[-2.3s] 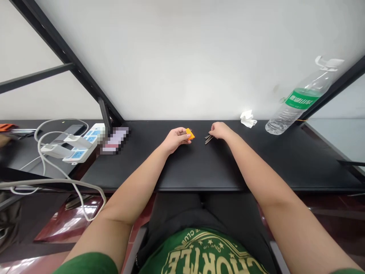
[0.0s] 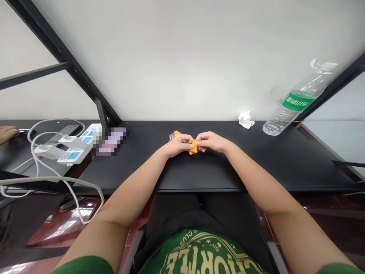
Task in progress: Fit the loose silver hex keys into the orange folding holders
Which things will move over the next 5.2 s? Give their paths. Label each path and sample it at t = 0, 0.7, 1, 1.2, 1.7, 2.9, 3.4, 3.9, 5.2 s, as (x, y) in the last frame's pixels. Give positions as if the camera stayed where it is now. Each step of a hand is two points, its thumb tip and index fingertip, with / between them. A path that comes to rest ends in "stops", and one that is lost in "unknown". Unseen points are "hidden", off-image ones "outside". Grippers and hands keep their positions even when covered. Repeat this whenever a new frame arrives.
orange hex key holder: (194, 147) (190, 140) (190, 140) (190, 140) (191, 141) (187, 133) (189, 134) (193, 138) (190, 139)
left hand: (196, 147)/(194, 146) (192, 140)/(187, 139) (192, 141)/(188, 140) (192, 140)/(188, 140) (192, 141)/(188, 141) (191, 138)/(189, 131) (192, 139)/(192, 129) (196, 144)/(197, 132) (191, 145)/(193, 136)
right hand: (196, 144)/(198, 146) (206, 129)/(210, 134) (211, 132)/(212, 136) (212, 133)/(213, 137) (214, 135)/(211, 134) (207, 140)/(207, 140) (203, 137)/(203, 138) (193, 143)/(199, 145) (212, 140)/(211, 143)

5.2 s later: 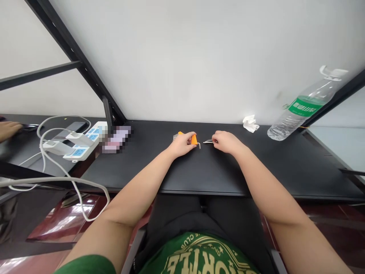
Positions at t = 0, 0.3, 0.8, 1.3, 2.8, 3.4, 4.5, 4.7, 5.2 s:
silver hex key: (208, 141) (204, 140) (203, 142) (201, 143) hidden hidden hidden hidden hidden
right hand: (216, 143)/(216, 145) (212, 141)/(212, 144) (209, 141)/(208, 146) (199, 144)/(200, 145) (209, 146)/(206, 147) (199, 142)/(202, 142) (200, 139)/(203, 141) (200, 137)/(203, 141) (212, 139)/(210, 140)

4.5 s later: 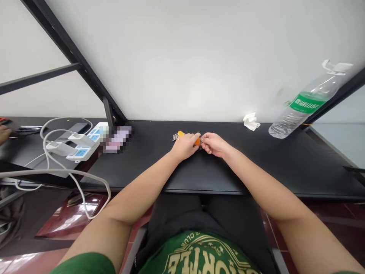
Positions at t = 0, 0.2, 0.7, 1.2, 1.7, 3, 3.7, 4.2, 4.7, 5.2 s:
silver hex key: hidden hidden hidden hidden hidden (209, 138) (209, 140) (201, 139) (203, 140) hidden
right hand: (200, 138)/(203, 140) (200, 136)/(203, 139) (212, 137)/(210, 139) (213, 141)/(211, 142) (208, 144)/(207, 144) (215, 138)/(213, 139) (214, 141)/(214, 143) (208, 144)/(206, 145) (203, 141)/(205, 141) (198, 139)/(202, 139)

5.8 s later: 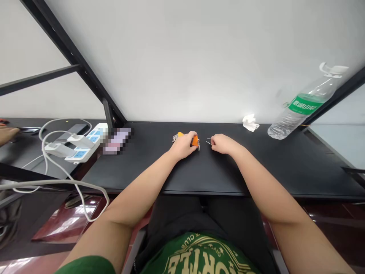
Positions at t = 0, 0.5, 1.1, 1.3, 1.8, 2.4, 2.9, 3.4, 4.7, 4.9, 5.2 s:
right hand: (215, 147)/(215, 147) (208, 147)/(207, 145) (209, 146)/(207, 145) (210, 145)/(208, 144) (206, 143)/(206, 142) (201, 139)/(202, 140) (200, 141)/(203, 141) (202, 140)/(202, 139) (209, 139)/(210, 141) (216, 138)/(214, 138) (216, 147)/(218, 146)

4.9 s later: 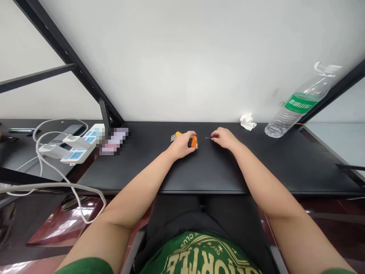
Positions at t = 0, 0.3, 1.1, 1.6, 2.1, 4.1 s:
orange hex key holder: (194, 142) (193, 140) (195, 142) (195, 142) (196, 143) (211, 130)
left hand: (196, 148)/(197, 136) (194, 146)/(196, 137) (196, 147)/(198, 138) (196, 148)/(198, 139) (196, 148)/(200, 139) (182, 139)/(179, 134)
right hand: (214, 138)/(212, 138) (215, 146)/(216, 146) (205, 143)/(205, 142) (207, 144)/(206, 143) (204, 143)/(205, 142) (178, 180)/(157, 173)

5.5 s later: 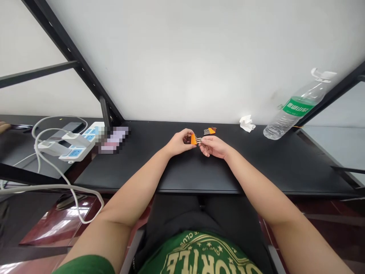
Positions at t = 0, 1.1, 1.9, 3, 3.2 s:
left hand: (195, 147)/(194, 137) (189, 144)/(188, 135) (200, 151)/(201, 142) (192, 144)/(192, 137) (192, 144)/(192, 137)
right hand: (200, 140)/(201, 146) (209, 140)/(214, 143) (198, 143)/(202, 147) (206, 141)/(210, 145) (207, 139)/(211, 145)

